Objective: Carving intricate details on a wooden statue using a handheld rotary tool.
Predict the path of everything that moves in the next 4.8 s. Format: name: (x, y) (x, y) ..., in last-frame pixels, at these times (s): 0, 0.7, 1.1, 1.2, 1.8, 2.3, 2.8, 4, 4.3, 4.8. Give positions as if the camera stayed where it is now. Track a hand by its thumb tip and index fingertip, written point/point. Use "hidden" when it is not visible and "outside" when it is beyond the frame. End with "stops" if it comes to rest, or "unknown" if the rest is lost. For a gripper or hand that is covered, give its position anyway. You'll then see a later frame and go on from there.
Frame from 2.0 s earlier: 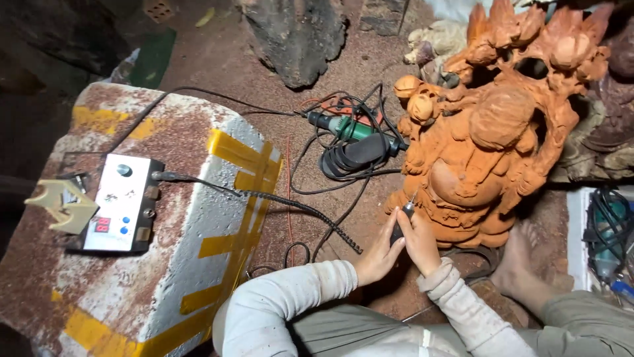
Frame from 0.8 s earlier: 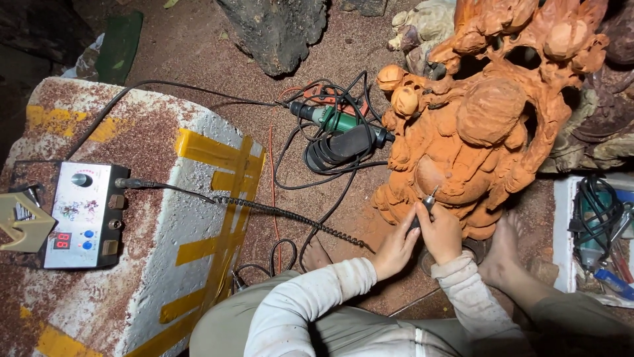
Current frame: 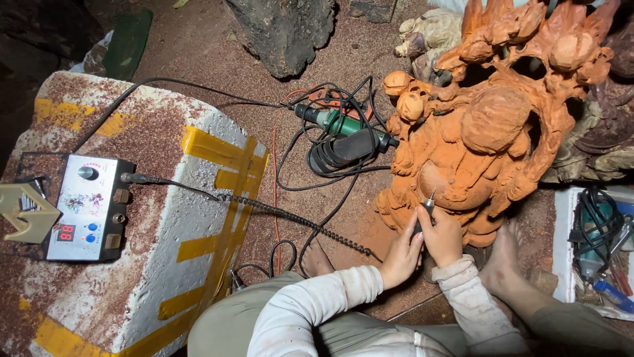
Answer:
black rotary carving handpiece with coiled cord: (422, 221) (414, 215) (412, 210) (411, 208) (407, 200) (404, 206) (403, 213) (412, 218) stops

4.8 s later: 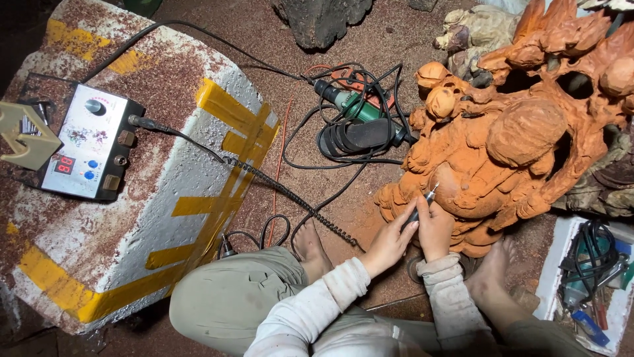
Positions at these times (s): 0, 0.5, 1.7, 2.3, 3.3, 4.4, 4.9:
black rotary carving handpiece with coiled cord: (417, 211) (419, 217) (413, 214) (414, 213) (412, 211) (430, 221) (438, 225)
left hand: (415, 223)/(417, 200) (414, 231)/(419, 207) (407, 225)/(417, 205) (410, 224)/(420, 204) (407, 222)/(417, 202) (430, 233)/(438, 211) (434, 238)/(440, 215)
right hand: (419, 198)/(416, 217) (421, 203)/(418, 221) (419, 205)/(415, 220) (421, 204)/(416, 220) (419, 203)/(414, 219) (435, 210)/(430, 226) (442, 212)/(438, 228)

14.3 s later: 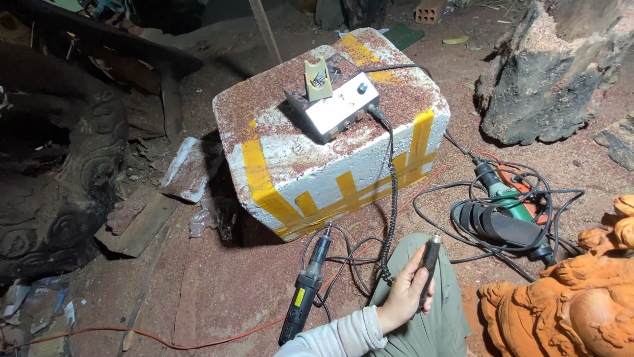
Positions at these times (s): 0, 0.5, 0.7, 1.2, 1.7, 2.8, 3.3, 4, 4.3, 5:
black rotary carving handpiece with coiled cord: (428, 268) (441, 281) (442, 284) (454, 308) outside outside outside outside stops
left hand: (425, 271)/(426, 243) (439, 283)/(442, 255) (440, 287)/(445, 260) (450, 313)/(455, 287) outside outside/(534, 349) outside/(533, 345) outside/(532, 343) outside/(530, 342) outside/(535, 343)

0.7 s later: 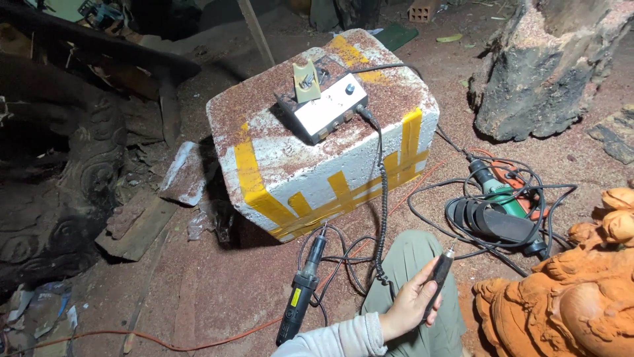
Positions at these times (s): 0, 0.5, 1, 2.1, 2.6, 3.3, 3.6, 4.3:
black rotary carving handpiece with coiled cord: (437, 281) (449, 304) outside outside outside stops
left hand: (435, 284)/(439, 256) (446, 310)/(451, 284) outside/(517, 355) outside/(532, 343) outside/(531, 339) outside/(530, 337) outside/(528, 336) outside/(533, 337)

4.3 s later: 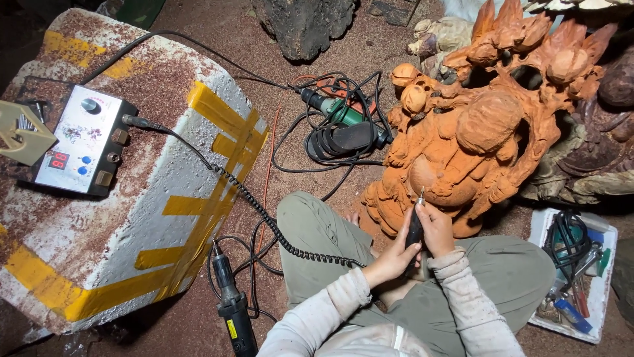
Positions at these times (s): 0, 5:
black rotary carving handpiece with coiled cord: (415, 228) (407, 241)
left hand: (418, 243)/(412, 208) (401, 261)/(410, 229)
right hand: (417, 204)/(414, 221) (403, 210)/(400, 216)

